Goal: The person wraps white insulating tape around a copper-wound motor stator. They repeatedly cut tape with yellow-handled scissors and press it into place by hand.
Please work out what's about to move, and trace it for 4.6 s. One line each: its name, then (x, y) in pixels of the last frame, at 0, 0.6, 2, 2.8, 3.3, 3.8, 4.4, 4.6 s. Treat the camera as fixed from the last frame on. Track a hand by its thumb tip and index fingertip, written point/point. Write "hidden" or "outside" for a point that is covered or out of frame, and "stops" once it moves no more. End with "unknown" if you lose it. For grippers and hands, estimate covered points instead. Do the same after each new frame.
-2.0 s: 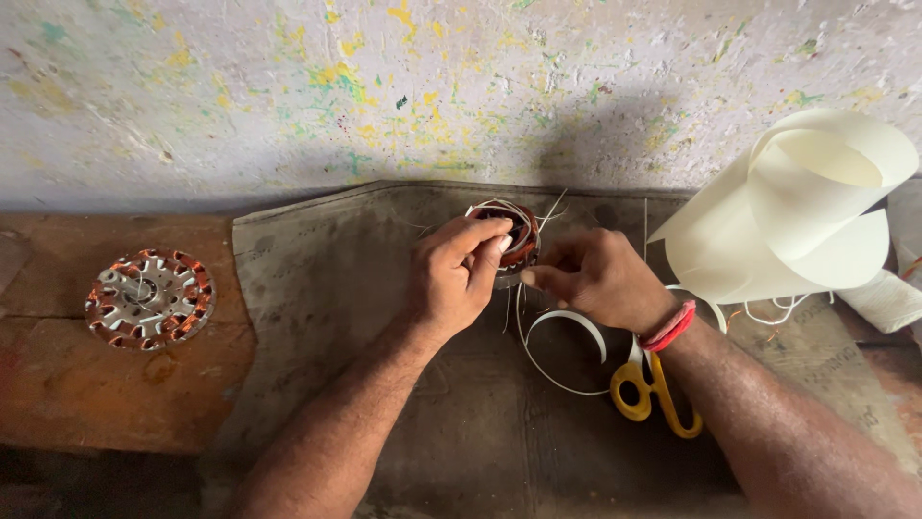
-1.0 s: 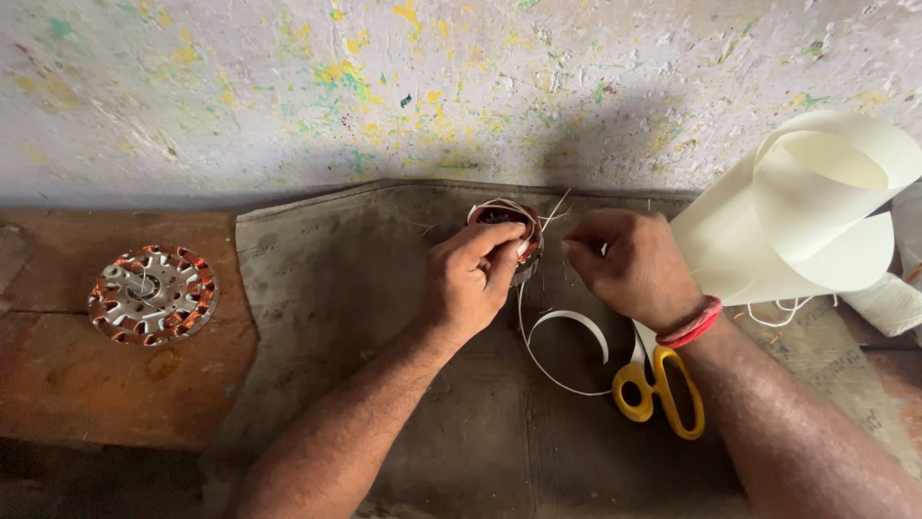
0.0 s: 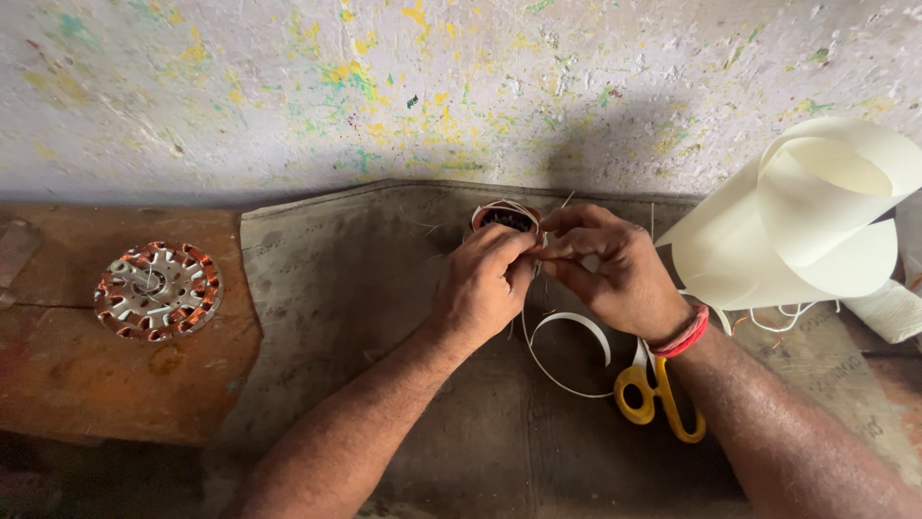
right hand: (545, 271)/(538, 258) (553, 243)/(548, 246) (588, 204)/(585, 227) (563, 250)/(561, 243) (550, 280)/(550, 273) (563, 245)/(564, 247) (550, 281)/(548, 280) (560, 255)/(568, 254)

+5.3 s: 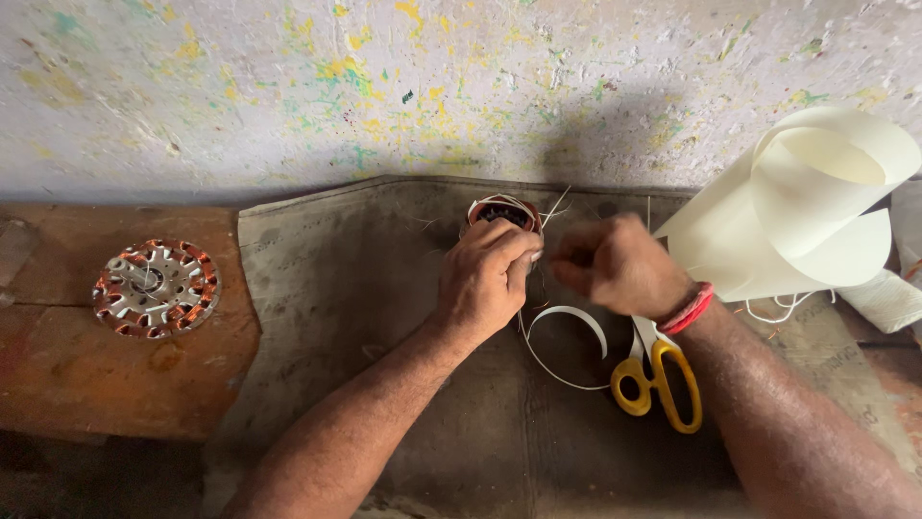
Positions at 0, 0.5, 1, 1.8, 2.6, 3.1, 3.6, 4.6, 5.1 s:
right hand: (555, 270)/(556, 264) (564, 246)/(567, 250) (553, 282)/(549, 272) (562, 253)/(553, 253) (565, 246)/(566, 250) (562, 256)/(553, 251) (550, 273)/(552, 267) (559, 265)/(561, 259) (561, 242)/(562, 242)

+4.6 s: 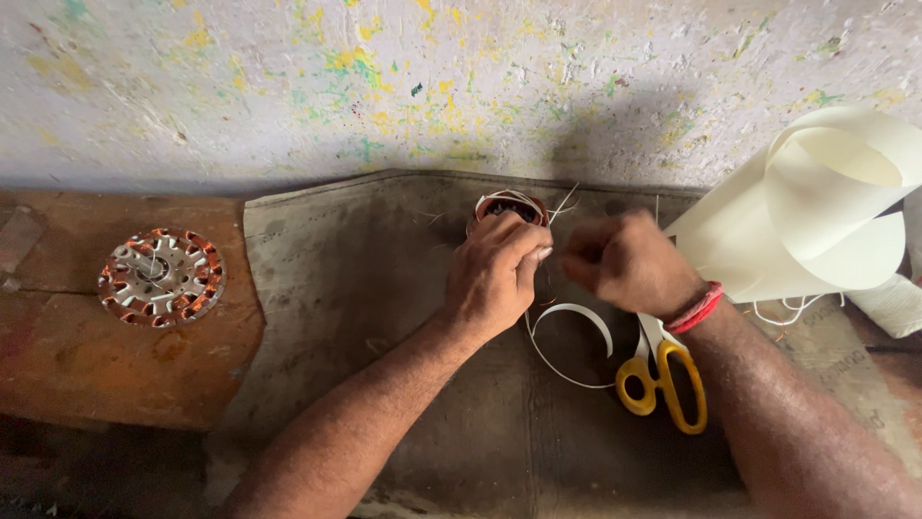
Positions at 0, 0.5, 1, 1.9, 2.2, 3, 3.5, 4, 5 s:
yellow-handled scissors: (651, 342) (651, 342) (651, 342) (650, 373) (659, 400) (618, 378) (621, 381) (661, 349) (664, 373)
left hand: (539, 248)/(543, 243) (536, 251)/(542, 241) (547, 258)/(544, 226) (544, 253)/(537, 244) (543, 250)/(538, 238) (541, 250)/(537, 243) (542, 249)/(540, 240) (540, 252)/(538, 237) (528, 249)/(529, 219)
right hand: (566, 264)/(568, 258) (569, 241)/(570, 241) (636, 300)/(667, 306) (693, 443)/(692, 348) (694, 474)/(678, 388) (642, 447)/(623, 373) (639, 449)/(627, 377) (645, 395)/(669, 377) (555, 261)/(534, 244)

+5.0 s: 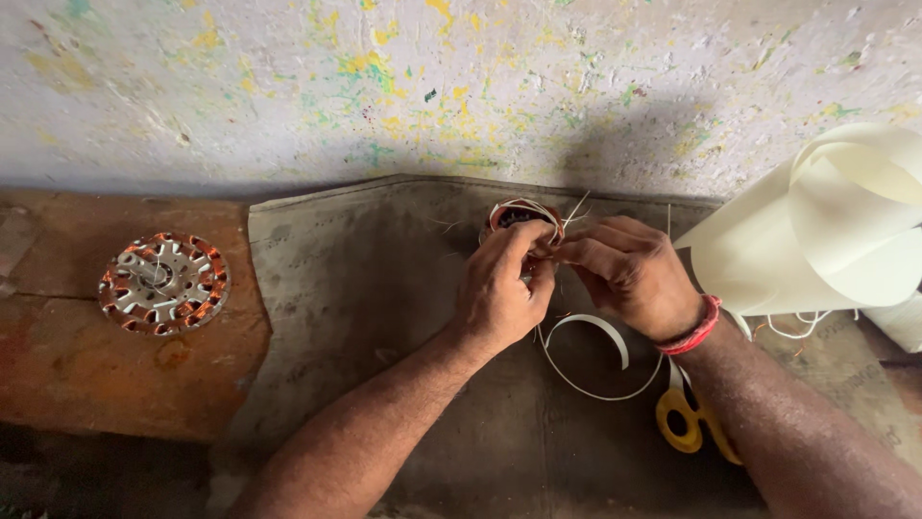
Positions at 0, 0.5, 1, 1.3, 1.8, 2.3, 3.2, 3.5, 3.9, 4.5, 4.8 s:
left hand: (547, 257)/(550, 227) (551, 257)/(550, 222) (543, 249)/(540, 215) (527, 248)/(526, 235) (521, 237)/(519, 235) (525, 231)/(523, 227) (531, 232)/(528, 189) (502, 246)/(510, 220) (514, 245)/(518, 226) (513, 247)/(516, 237) (507, 259)/(513, 239)
right hand: (575, 270)/(556, 254) (574, 238)/(581, 232) (580, 224)/(591, 203) (596, 250)/(592, 220) (591, 236)/(588, 216) (588, 246)/(587, 214) (561, 254)/(549, 221) (557, 250)/(550, 228) (554, 262)/(538, 247) (555, 264)/(537, 252) (570, 259)/(547, 232)

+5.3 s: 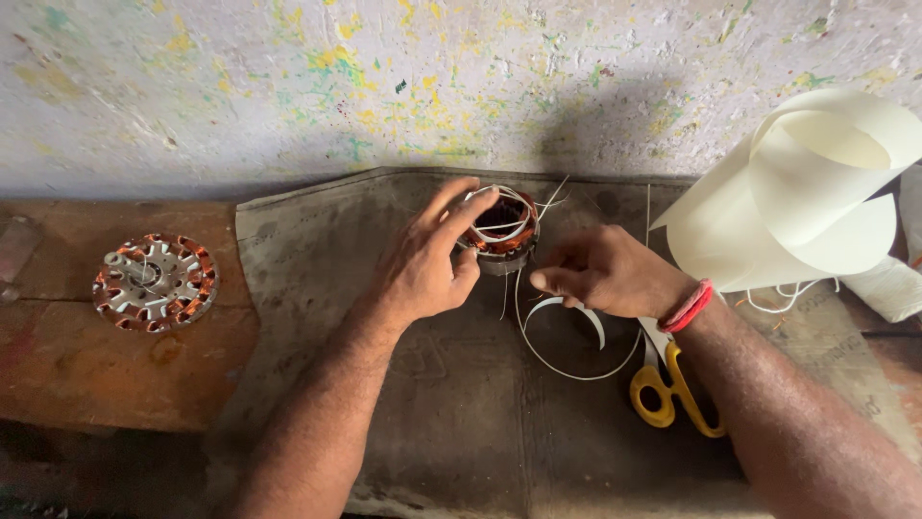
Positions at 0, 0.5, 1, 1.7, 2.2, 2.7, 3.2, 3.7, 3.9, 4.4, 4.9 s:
yellow-handled scissors: (658, 350) (658, 350) (658, 350) (658, 350) (658, 350) (658, 350) (658, 350) (658, 350) (658, 350) (658, 350) (601, 292)
left hand: (468, 252)/(488, 194) (507, 277)/(510, 201) (490, 271)/(502, 182) (466, 252)/(496, 227) (369, 179)/(369, 162) (513, 267)/(523, 246) (516, 255)/(520, 247) (511, 263)/(513, 252) (512, 264)/(513, 254) (516, 273)/(521, 229) (503, 254)/(501, 184)
right hand: (537, 280)/(546, 284) (577, 303)/(587, 300) (577, 284)/(576, 277) (540, 296)/(485, 263) (537, 280)/(519, 257) (543, 278)/(544, 262) (558, 275)/(559, 269) (547, 265)/(530, 255) (535, 258)/(522, 253) (603, 292)/(614, 255) (613, 223)/(607, 210)

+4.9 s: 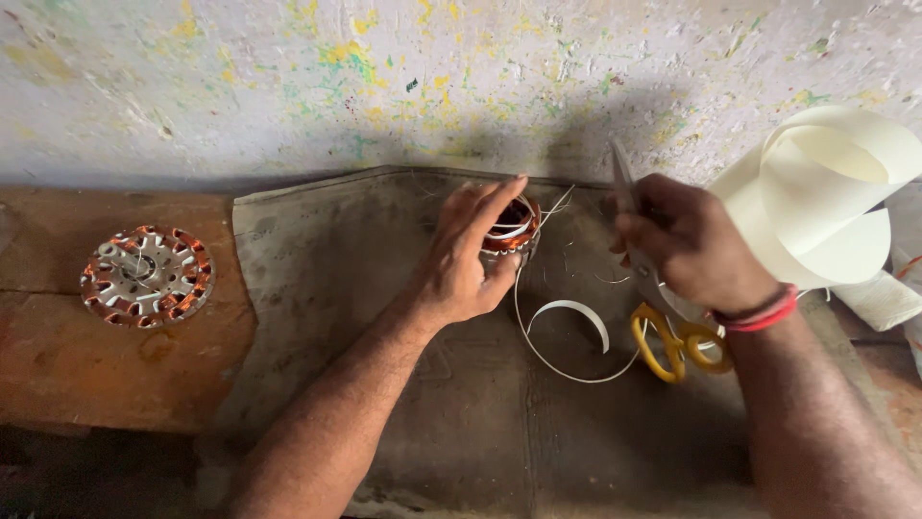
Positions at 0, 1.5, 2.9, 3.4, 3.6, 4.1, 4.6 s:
yellow-handled scissors: (651, 288) (677, 295) (686, 300) (723, 308) (681, 301) (665, 286) (705, 296)
left hand: (514, 253)/(518, 182) (510, 257)/(529, 235) (510, 259)/(529, 249) stops
right hand: (625, 225)/(617, 213) (583, 263)/(597, 249) (530, 270)/(549, 271) (578, 252)/(594, 248) (543, 268)/(561, 265) (529, 278)/(530, 250) (570, 257)/(584, 249)

